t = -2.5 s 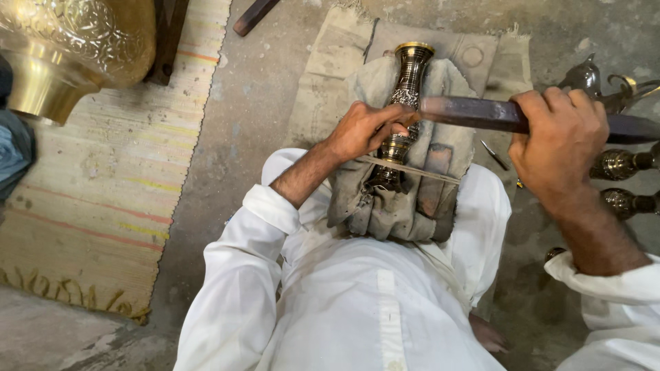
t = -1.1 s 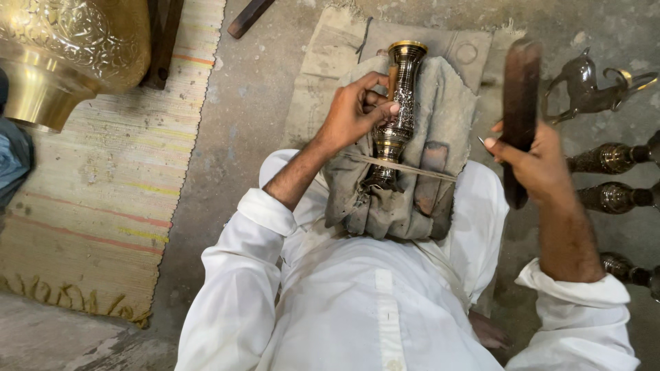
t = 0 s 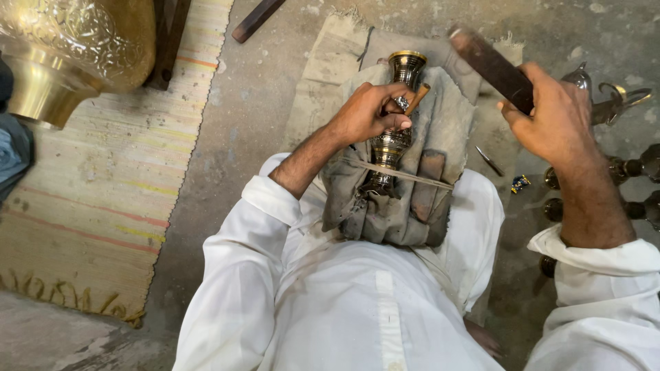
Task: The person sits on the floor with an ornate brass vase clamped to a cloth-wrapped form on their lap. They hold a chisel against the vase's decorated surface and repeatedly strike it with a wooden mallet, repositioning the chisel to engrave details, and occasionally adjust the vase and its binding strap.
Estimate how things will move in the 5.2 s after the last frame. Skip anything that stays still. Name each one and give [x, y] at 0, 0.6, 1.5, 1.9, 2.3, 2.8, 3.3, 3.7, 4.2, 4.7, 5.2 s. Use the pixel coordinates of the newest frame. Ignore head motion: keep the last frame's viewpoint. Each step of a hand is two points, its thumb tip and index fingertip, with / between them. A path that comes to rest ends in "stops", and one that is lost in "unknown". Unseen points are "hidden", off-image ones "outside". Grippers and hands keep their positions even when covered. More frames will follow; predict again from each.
dark wooden mallet stick: [519, 89] [519, 94] [518, 76] [514, 78] [516, 80] [504, 63] [504, 66] [497, 44] [483, 119] [472, 176] [469, 189]
small orange-handled chisel: [412, 104] [408, 104] [405, 105] [402, 104] [398, 104] [394, 105] [389, 105] [387, 105] [397, 180] [430, 192] [426, 127]
left hand: [411, 124]/[414, 99] [407, 122]/[412, 98] [402, 121]/[408, 97] [400, 121]/[405, 95] [397, 121]/[403, 98] [394, 120]/[399, 98] [390, 118]/[395, 98] [388, 117]/[394, 98] [401, 183]/[404, 174] [414, 202]/[429, 184] [420, 143]/[427, 119]
right hand: [505, 114]/[511, 90] [503, 106]/[518, 90] [504, 103]/[509, 78] [502, 97]/[508, 75] [500, 90]/[504, 68] [497, 91]/[498, 66] [491, 83]/[488, 50] [491, 81]/[488, 49] [472, 145]/[482, 127] [449, 190]/[457, 179] [449, 201]/[457, 186]

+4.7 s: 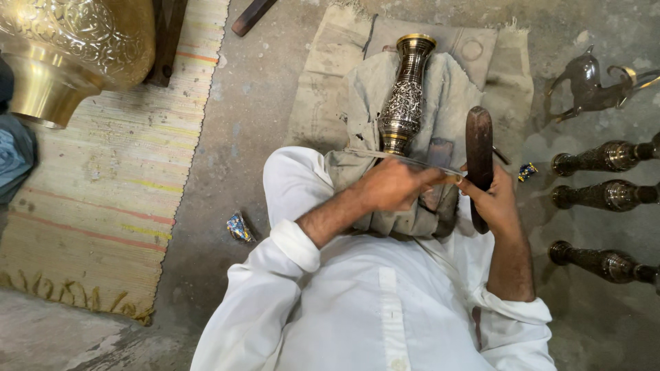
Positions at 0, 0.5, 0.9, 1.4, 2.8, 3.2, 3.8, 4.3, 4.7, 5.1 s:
dark wooden mallet stick: [480, 165] [477, 178] [501, 169] [509, 161] [515, 158] [519, 160] [523, 149] [528, 146] [539, 138] [542, 126]
small orange-handled chisel: [438, 181] [433, 115] [440, 126] [439, 127] [433, 125] [430, 125] [426, 123] [417, 123] [412, 123] [411, 122]
left hand: [421, 192]/[436, 174] [427, 132]/[434, 107] [432, 134]/[443, 116] [430, 135]/[439, 118] [426, 133]/[433, 117] [424, 134]/[432, 117] [419, 134]/[424, 117] [414, 131]/[420, 117] [409, 133]/[419, 114] [398, 129]/[414, 113]
right hand: [456, 180]/[465, 168] [457, 191]/[464, 175] [485, 177]/[506, 167] [508, 170]/[522, 153] [511, 170]/[530, 151] [514, 169]/[528, 153] [515, 162]/[533, 140] [519, 152]/[533, 132] [527, 145]/[533, 122] [526, 134]/[532, 108]

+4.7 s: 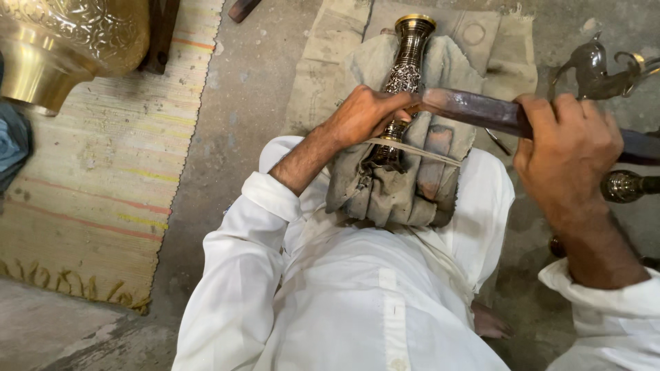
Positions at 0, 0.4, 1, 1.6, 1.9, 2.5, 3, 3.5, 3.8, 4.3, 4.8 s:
dark wooden mallet stick: [541, 124] [544, 110] [540, 97] [532, 93] [533, 98] [485, 126] [525, 53] [532, 51] [527, 30] [519, 24] [521, 28]
small orange-handled chisel: [410, 109] [410, 108] [401, 106] [393, 103] [371, 101] [404, 66] [411, 73] [406, 74] [403, 76] stops
left hand: [408, 119]/[418, 99] [396, 116]/[412, 98] [395, 115]/[402, 98] [390, 113]/[395, 97] [379, 101]/[378, 87] [405, 88]/[406, 65] [408, 93]/[415, 68] [404, 94]/[407, 69] stops
right hand: [529, 131]/[536, 106] [528, 119]/[535, 91] [528, 112]/[524, 84] [528, 108]/[516, 74] [522, 112]/[512, 81] [472, 156]/[480, 140] [502, 88]/[516, 63] [511, 63]/[512, 35] [519, 57]/[517, 26] [514, 57]/[509, 22] [518, 45]/[515, 17]

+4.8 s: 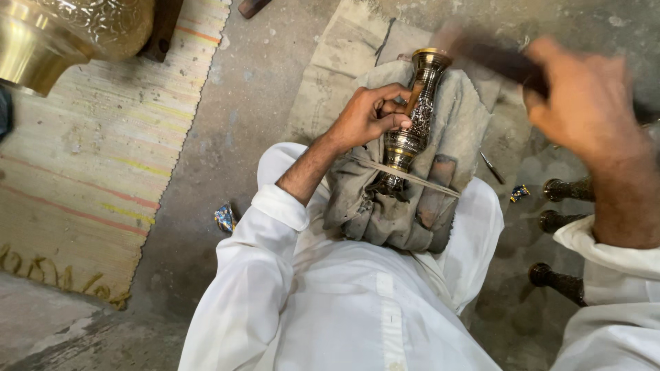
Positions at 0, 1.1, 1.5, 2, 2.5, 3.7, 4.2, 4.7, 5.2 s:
dark wooden mallet stick: [536, 74] [502, 246] hidden hidden hidden hidden hidden hidden hidden
small orange-handled chisel: [411, 103] [338, 141] [373, 158] [373, 184] [354, 195] [363, 210] [337, 164] [358, 193] [356, 190]
thin beige binding strap: [412, 178] [412, 178] [414, 179] [396, 204] [390, 202] [390, 202] [390, 202] [389, 201] [396, 209]
left hand: [411, 122]/[415, 96] [343, 155]/[343, 145] [385, 189]/[377, 158] [386, 211]/[376, 187] [362, 204]/[361, 183] [367, 209]/[376, 190] [353, 184]/[344, 163] [359, 202]/[355, 190] [358, 194]/[365, 191]
right hand: [531, 90]/[532, 63] [486, 229]/[492, 234] [479, 210]/[484, 205] [406, 206]/[413, 208] [402, 205]/[413, 197] [401, 203]/[412, 204] [409, 208]/[423, 197] [405, 199]/[410, 201] [410, 216]/[424, 218]

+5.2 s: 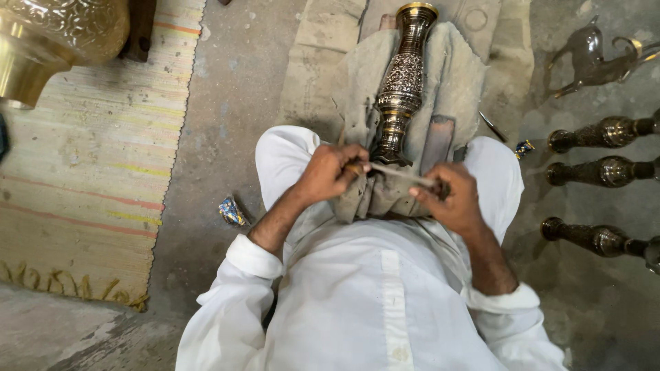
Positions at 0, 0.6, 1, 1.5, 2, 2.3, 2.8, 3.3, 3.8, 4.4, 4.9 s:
dark wooden mallet stick: hidden hidden hidden hidden hidden hidden hidden [513, 204] [502, 132] [500, 122] [504, 107]
small orange-handled chisel: [356, 164] [346, 114] [360, 119] [374, 158] [358, 162] [343, 127] [354, 109] [396, 117] [412, 122] stops
thin beige binding strap: [397, 174] [406, 134] [413, 134] stops
left hand: [358, 168]/[365, 163] [364, 138]/[355, 115] [367, 125]/[375, 114] [375, 174]/[374, 154] [365, 170]/[361, 158] [347, 137]/[352, 126] [363, 120]/[364, 105] [396, 133]/[398, 114] [412, 141]/[413, 114] stops
right hand: [413, 182]/[427, 183] [450, 149]/[457, 142] [496, 171]/[501, 168] [442, 184]/[454, 174] [400, 172]/[404, 164] [468, 167]/[475, 158] [460, 229]/[480, 227] [500, 198]/[499, 196] [482, 157]/[486, 143] [494, 137]/[506, 123] [494, 129]/[505, 112]

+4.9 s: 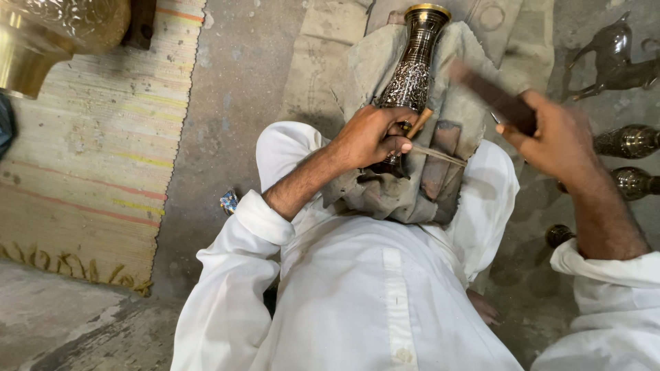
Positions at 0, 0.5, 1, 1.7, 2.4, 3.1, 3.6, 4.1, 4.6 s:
dark wooden mallet stick: [516, 113] [521, 102] [527, 110] [534, 73] [500, 122] [520, 113] [520, 121] [536, 110] [535, 119]
small orange-handled chisel: [415, 128] [413, 127] [409, 127] [405, 127] [399, 117] [415, 126] stops
left hand: [413, 147]/[418, 118] [410, 147]/[416, 119] [405, 146]/[412, 120] [401, 145]/[408, 120] [399, 135]/[402, 115] [410, 145]/[416, 117] stops
right hand: [503, 136]/[516, 118] [508, 130]/[519, 109] [515, 123]/[524, 102] [515, 111]/[529, 88] [483, 152]/[496, 136] [505, 129]/[524, 124] [512, 128]/[529, 116] [520, 130]/[538, 119] [525, 125]/[541, 114]

